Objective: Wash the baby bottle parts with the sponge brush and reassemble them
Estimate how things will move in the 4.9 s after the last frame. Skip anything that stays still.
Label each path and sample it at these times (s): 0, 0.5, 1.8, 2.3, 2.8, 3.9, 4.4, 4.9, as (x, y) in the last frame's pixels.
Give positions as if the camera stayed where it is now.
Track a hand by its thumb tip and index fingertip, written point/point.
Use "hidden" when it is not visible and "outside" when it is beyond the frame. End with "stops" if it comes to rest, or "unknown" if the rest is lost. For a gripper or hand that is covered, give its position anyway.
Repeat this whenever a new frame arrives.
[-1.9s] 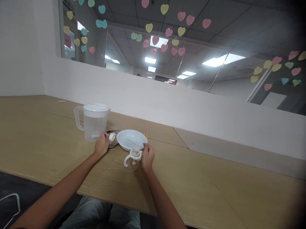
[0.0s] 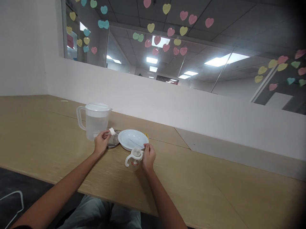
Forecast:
white bottle collar with nipple: (112, 132) (112, 135) (116, 132) (143, 149) (144, 150) (144, 150) (147, 147) (137, 150)
left hand: (111, 134)/(110, 131) (110, 136)/(109, 135) (113, 133)/(116, 129) (138, 150)/(145, 148) (140, 143)/(142, 145) (138, 143)/(141, 143) (135, 156)/(135, 140) (134, 162)/(134, 145)
right hand: (148, 144)/(144, 146) (148, 144)/(144, 145) (153, 144)/(148, 143) (137, 153)/(145, 144) (140, 154)/(146, 144) (139, 153)/(147, 145) (143, 152)/(150, 145) (134, 154)/(138, 146)

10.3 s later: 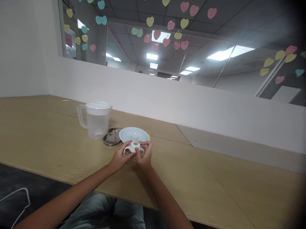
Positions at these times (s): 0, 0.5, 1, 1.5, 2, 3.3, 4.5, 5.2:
right hand: (137, 148)/(143, 143) (136, 150)/(142, 142) (136, 150)/(138, 142) stops

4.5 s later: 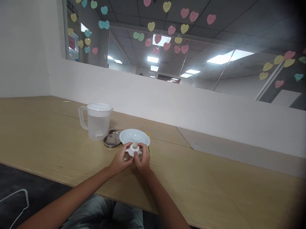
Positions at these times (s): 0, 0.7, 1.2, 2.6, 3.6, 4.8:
clear plastic bottle cap: (113, 138) (113, 138) (113, 138) (117, 128) (134, 144) (136, 145)
left hand: (134, 157)/(133, 144) (134, 157)/(133, 144) (134, 157)/(132, 143) (117, 130)/(118, 125) (132, 147)/(132, 137) (134, 151)/(132, 138)

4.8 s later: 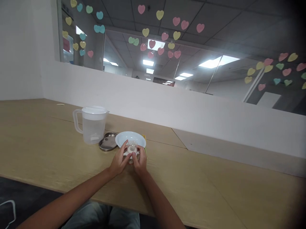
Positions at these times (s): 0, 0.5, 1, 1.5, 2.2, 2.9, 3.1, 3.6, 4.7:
clear plastic bottle cap: (132, 147) (132, 146) (132, 147) (133, 147) (133, 147) (135, 148) (136, 148) (145, 144) (143, 140)
left hand: (130, 153)/(128, 140) (130, 154)/(130, 142) (130, 154)/(130, 142) (130, 154)/(131, 144) (130, 154)/(131, 144) (133, 160)/(132, 144) stops
right hand: (134, 152)/(134, 147) (134, 153)/(134, 148) (133, 154)/(135, 149) (133, 154)/(135, 150) (133, 153)/(135, 150) (132, 151)/(138, 144) (132, 151)/(138, 143) (141, 147)/(146, 141) (142, 145)/(145, 136)

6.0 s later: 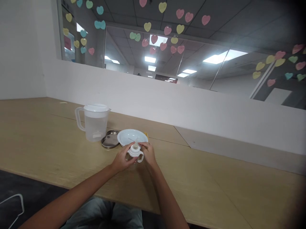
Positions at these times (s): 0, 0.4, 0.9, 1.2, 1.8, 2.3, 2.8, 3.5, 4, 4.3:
white bottle collar with nipple: (135, 148) (136, 148) (135, 149) (135, 148) (135, 147) (135, 148) (133, 145) (136, 142) (143, 136) (153, 133)
right hand: (141, 144)/(137, 143) (144, 141)/(138, 142) (146, 141)/(140, 143) (133, 149)/(135, 146) (133, 151)/(134, 146) (141, 143)/(141, 138) (138, 148)/(141, 137) (139, 145)/(137, 140) (145, 141)/(142, 135) (153, 138)/(150, 133)

